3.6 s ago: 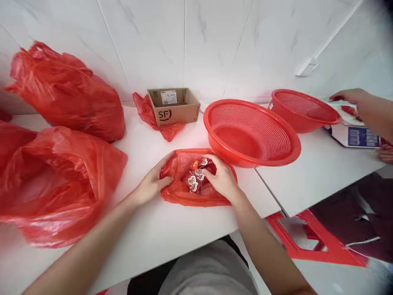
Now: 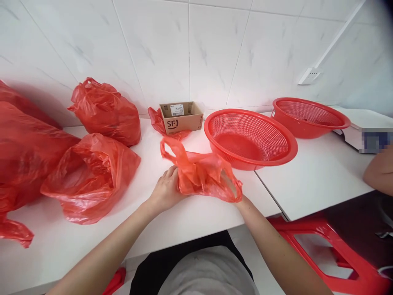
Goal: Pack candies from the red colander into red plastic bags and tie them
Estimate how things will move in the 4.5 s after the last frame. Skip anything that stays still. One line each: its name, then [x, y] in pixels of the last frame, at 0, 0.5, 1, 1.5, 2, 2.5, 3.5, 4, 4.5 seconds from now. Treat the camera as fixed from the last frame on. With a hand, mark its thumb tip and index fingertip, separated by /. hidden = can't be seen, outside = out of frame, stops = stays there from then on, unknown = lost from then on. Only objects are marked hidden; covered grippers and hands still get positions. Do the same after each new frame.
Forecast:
small red plastic bag: hidden [205, 175] [204, 179] [198, 180] [201, 187] [203, 160] [168, 184] [158, 190] [157, 164]

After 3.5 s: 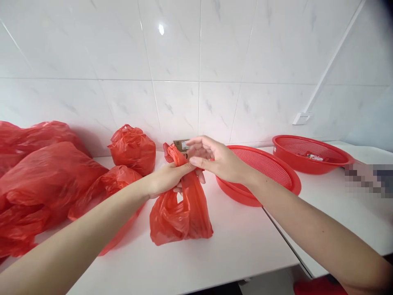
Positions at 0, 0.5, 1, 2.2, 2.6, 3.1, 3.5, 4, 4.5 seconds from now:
small red plastic bag: [181, 211] [173, 217] [173, 194] [180, 196] [181, 203] [186, 213] [184, 220] [191, 219] [192, 225]
left hand: [203, 160]/[203, 182] [190, 160]/[192, 178] [182, 180]/[191, 183] [159, 214]/[169, 208] [167, 214]/[168, 202] [177, 211]/[175, 225] [169, 211]/[164, 228] [177, 222]/[184, 206] [188, 218]/[191, 207]
right hand: [190, 162]/[185, 150] [198, 175]/[199, 169] [185, 154]/[180, 154] [192, 151]/[192, 159] [181, 169]/[184, 173] [186, 183]/[186, 190] [194, 185]/[192, 189] [194, 190]/[194, 194] [192, 192]/[194, 196]

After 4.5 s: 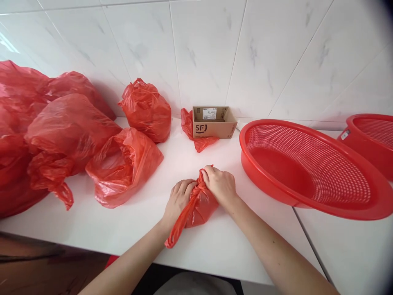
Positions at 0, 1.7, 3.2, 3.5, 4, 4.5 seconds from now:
small red plastic bag: [198, 205] [192, 209] hidden hidden outside outside
left hand: [194, 197]/[200, 186] [195, 179]/[198, 187] unknown
right hand: [204, 171]/[206, 175] [206, 174]/[206, 156] [186, 195]/[187, 196] [186, 193]/[187, 194] stops

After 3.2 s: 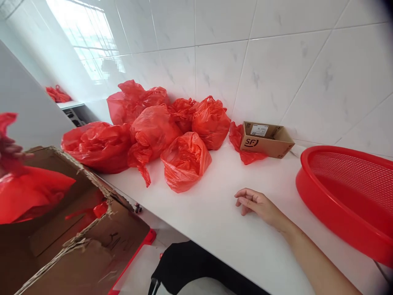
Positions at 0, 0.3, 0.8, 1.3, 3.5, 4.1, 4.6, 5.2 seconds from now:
small red plastic bag: hidden hidden hidden hidden [233, 237] [246, 233] [264, 232] [264, 242]
right hand: [240, 197]/[236, 199] [239, 195]/[236, 198] [239, 195]/[235, 198] [239, 195]/[235, 197] [228, 209]/[223, 196] outside unknown

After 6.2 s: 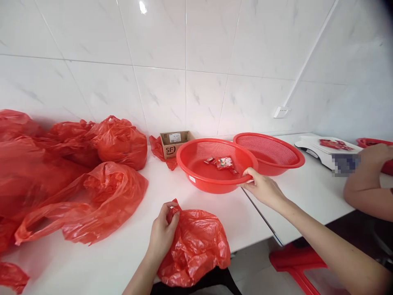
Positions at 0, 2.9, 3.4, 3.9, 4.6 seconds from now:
small red plastic bag: [193, 244] hidden hidden hidden [185, 217]
red plastic colander: [217, 165] [239, 151] stops
red plastic colander: [268, 152] [285, 150] stops
red and white candy packet: [225, 163] [245, 161] stops
right hand: [240, 184]/[244, 182] [204, 174]/[203, 178] [204, 175]/[203, 178] [203, 176]/[201, 178] [195, 197]/[191, 188]

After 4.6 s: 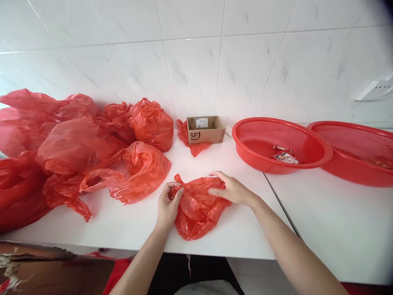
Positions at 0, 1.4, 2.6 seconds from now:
small red plastic bag: [200, 205] [206, 194] [212, 176]
left hand: [182, 188]/[179, 188] [169, 180]/[182, 184] unknown
right hand: [213, 188]/[210, 178] [243, 155]/[237, 166] [218, 179]/[219, 156]

